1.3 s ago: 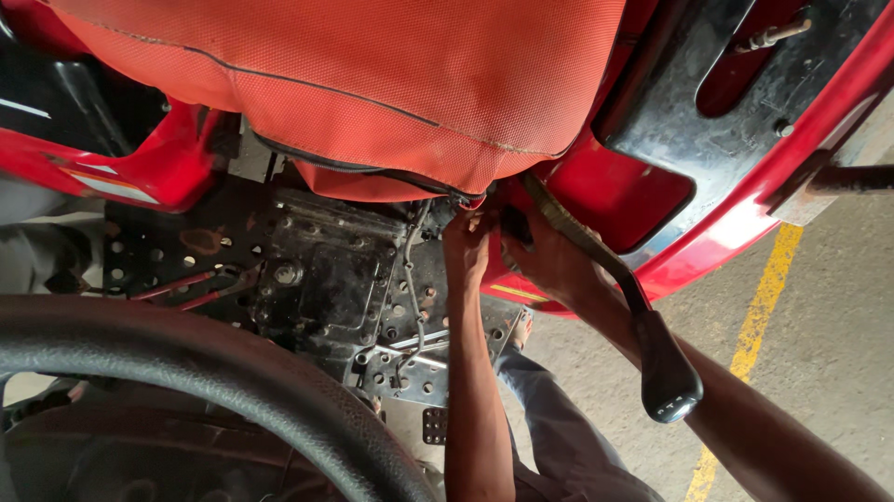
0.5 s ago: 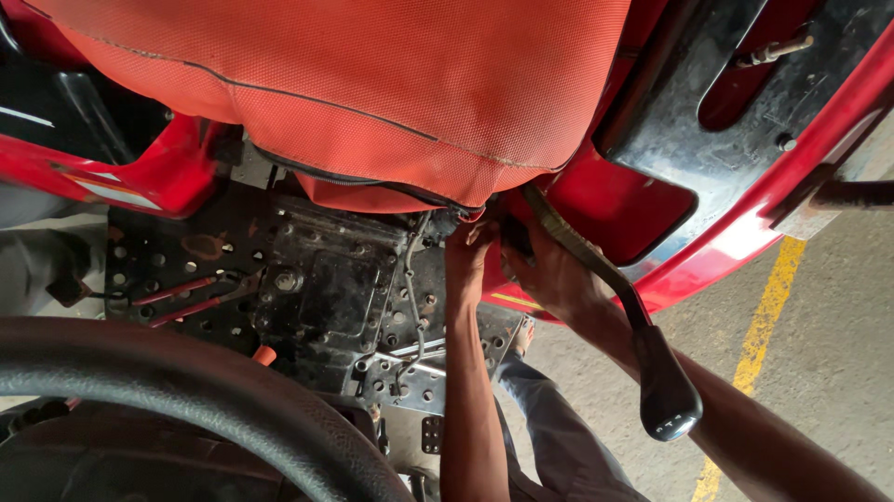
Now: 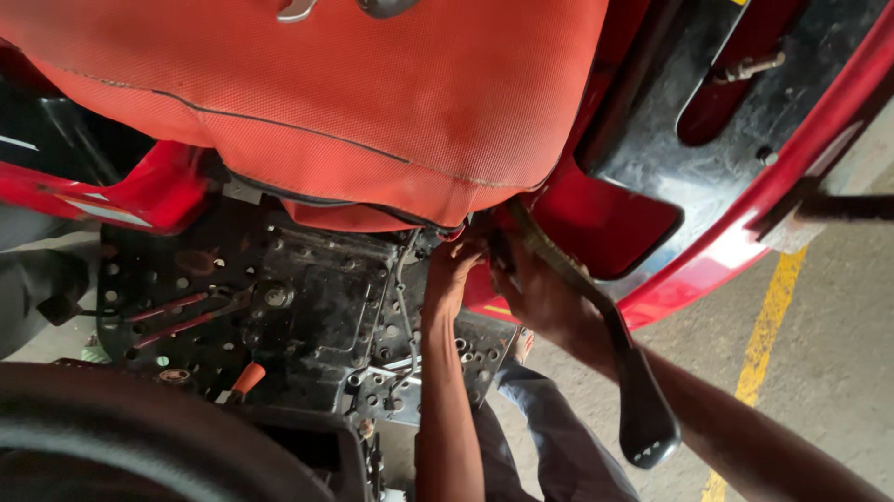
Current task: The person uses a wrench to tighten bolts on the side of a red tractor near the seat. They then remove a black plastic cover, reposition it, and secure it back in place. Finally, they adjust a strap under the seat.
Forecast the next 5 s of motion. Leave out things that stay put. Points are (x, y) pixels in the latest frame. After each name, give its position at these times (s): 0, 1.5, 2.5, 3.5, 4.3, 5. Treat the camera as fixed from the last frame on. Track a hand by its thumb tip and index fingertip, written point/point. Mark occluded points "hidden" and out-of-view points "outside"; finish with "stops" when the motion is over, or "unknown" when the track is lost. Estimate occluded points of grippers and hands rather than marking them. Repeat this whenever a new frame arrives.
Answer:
small metal bolt: hidden hidden hidden (475, 249) (469, 258) (461, 270)
left hand: (482, 242)/(482, 229) (468, 261)/(466, 246) (475, 252)/(469, 242) (474, 235)/(475, 236) (473, 219)/(479, 221) (461, 279)/(462, 263)
right hand: (494, 273)/(506, 229) (511, 310)/(527, 258) (510, 302)/(526, 250) (505, 290)/(522, 237) (499, 281)/(523, 229) (668, 431)/(617, 407)

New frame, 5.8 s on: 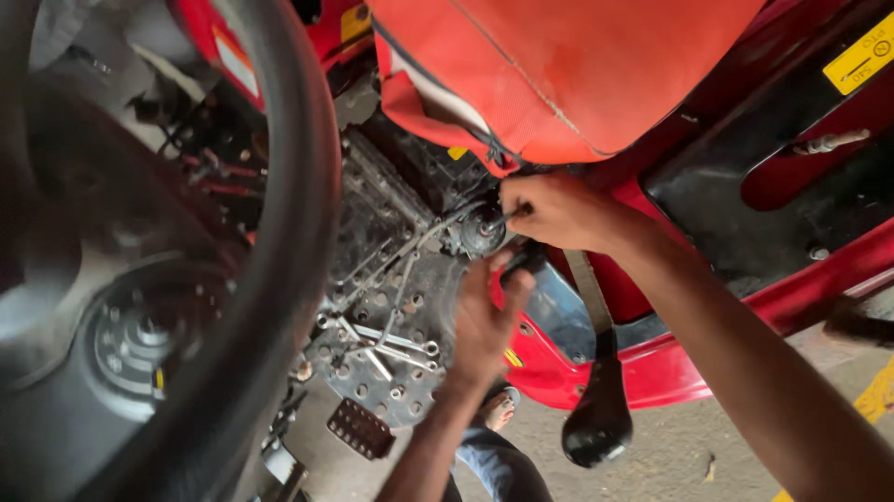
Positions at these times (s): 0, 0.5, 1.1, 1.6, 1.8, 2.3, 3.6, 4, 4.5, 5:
left hand: (527, 273)/(504, 246) (586, 304)/(579, 282) (595, 317)/(578, 290) (564, 289)/(513, 247) (572, 281)/(510, 250) (571, 277)/(515, 247) (568, 285)/(505, 261) (568, 283)/(512, 258) (566, 283)/(511, 256) (508, 264)/(506, 252)
right hand: (517, 225)/(518, 217) (529, 234)/(522, 240) (516, 249)/(512, 251) (500, 236)/(497, 235) (498, 231)/(496, 228) (503, 231)/(504, 226) (517, 242)/(517, 230) (519, 248)/(519, 233) (522, 241)/(522, 234) (513, 242)/(512, 236)

